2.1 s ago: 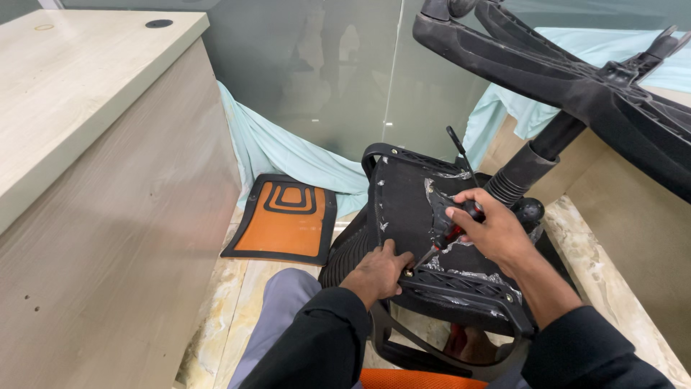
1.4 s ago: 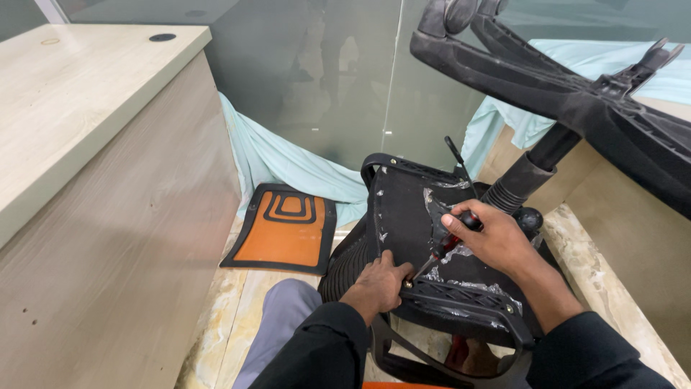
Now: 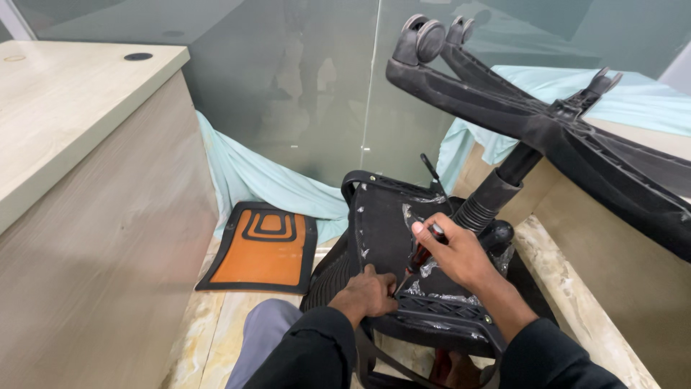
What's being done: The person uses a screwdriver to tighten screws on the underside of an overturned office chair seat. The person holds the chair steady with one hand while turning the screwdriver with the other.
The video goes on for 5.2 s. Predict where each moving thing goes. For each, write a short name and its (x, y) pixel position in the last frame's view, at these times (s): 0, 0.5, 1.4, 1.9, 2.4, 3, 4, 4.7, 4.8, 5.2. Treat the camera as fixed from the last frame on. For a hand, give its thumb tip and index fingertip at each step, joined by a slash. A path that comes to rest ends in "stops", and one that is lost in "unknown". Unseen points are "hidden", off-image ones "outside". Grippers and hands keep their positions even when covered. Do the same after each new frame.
left hand: (396, 307)/(390, 290) (396, 300)/(397, 285) (400, 302)/(386, 277) (396, 305)/(378, 293) (397, 301)/(398, 289) (396, 302)/(390, 290) stops
right hand: (418, 228)/(423, 238) (439, 240)/(438, 216) (415, 227)/(425, 236) (432, 250)/(442, 223) (433, 242)/(440, 227) (430, 241)/(436, 208) (435, 233)/(438, 218) (431, 233)/(434, 206) (438, 236)/(436, 205) (433, 239)/(437, 230)

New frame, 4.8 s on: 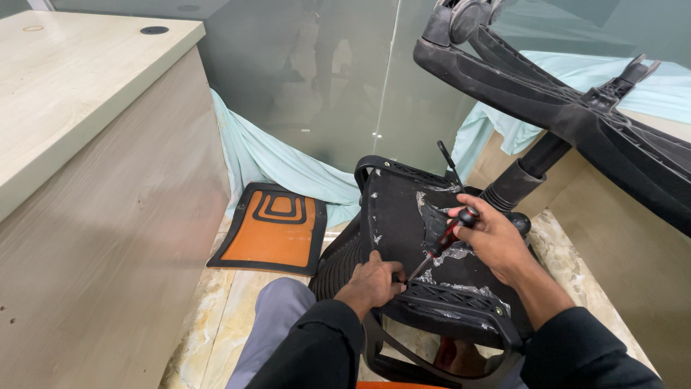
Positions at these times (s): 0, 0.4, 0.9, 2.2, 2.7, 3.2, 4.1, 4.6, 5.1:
right hand: (454, 229)/(454, 198) (449, 232)/(453, 223) (450, 218)/(452, 226) (457, 228)/(460, 212) (453, 231)/(462, 198) (459, 237)/(469, 198) (453, 232)/(454, 213) (449, 235)/(466, 208) (455, 244)/(462, 217)

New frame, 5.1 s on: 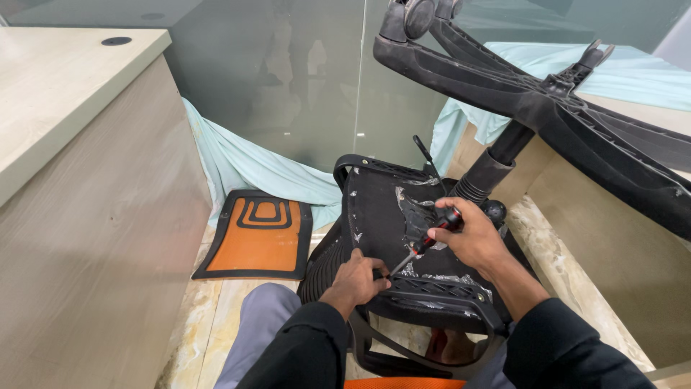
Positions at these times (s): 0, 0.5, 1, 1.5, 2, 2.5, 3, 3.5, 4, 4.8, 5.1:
left hand: (389, 287)/(386, 275) (388, 287)/(387, 274) (387, 288)/(386, 274) (387, 286)/(390, 271) (386, 289)/(386, 276) (386, 286)/(386, 274) (387, 287)/(386, 274) (387, 287)/(385, 275) (387, 288)/(385, 274) (384, 285)/(385, 272) (386, 287)/(370, 258)
right hand: (429, 234)/(435, 207) (418, 226)/(426, 211) (427, 228)/(426, 196) (425, 218)/(428, 195) (426, 216)/(430, 196) (434, 223)/(430, 195) (430, 220)/(432, 196) (425, 221)/(428, 198) (424, 222)/(431, 201) (427, 220)/(432, 195) (424, 217)/(431, 207)

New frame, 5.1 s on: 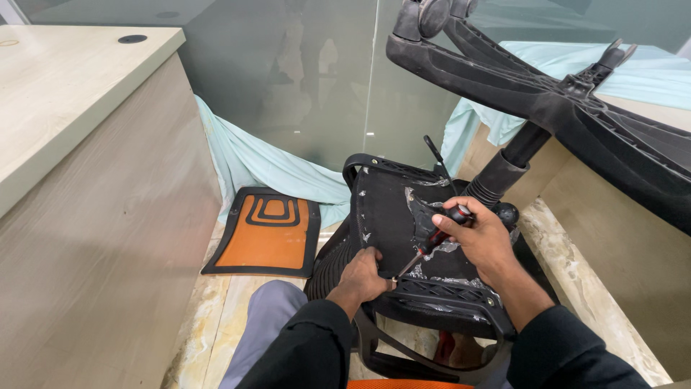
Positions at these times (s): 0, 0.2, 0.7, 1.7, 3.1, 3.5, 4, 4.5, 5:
left hand: (393, 288)/(377, 258) (392, 288)/(365, 245) (393, 286)/(374, 252) (398, 285)/(391, 275) (397, 288)/(382, 267) (399, 286)/(385, 266) (401, 287)/(378, 264) (401, 284)/(396, 273) (403, 283)/(399, 276)
right hand: (433, 219)/(441, 209) (439, 222)/(452, 193) (438, 218)/(443, 202) (432, 224)/(441, 200) (437, 222)/(447, 199) (437, 217)/(443, 204) (436, 219)/(444, 198) (439, 220)/(447, 186) (442, 227)/(454, 190)

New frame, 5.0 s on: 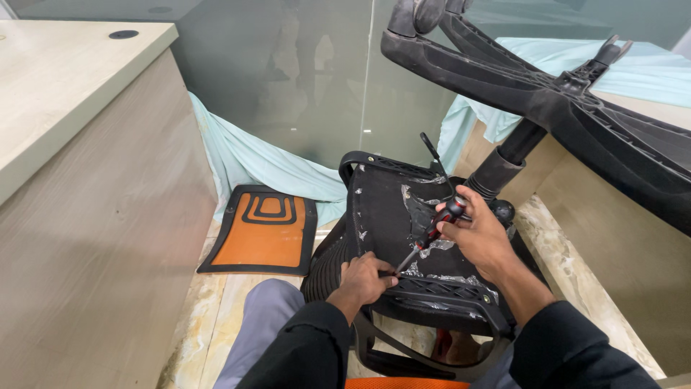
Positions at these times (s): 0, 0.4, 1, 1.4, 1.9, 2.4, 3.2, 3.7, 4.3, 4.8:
right hand: (439, 225)/(450, 187) (433, 224)/(444, 187) (442, 224)/(449, 189) (435, 217)/(442, 193) (433, 217)/(439, 194) (438, 221)/(444, 193) (435, 220)/(440, 194) (428, 214)/(435, 193) (428, 216)/(435, 197) (431, 215)/(442, 192)

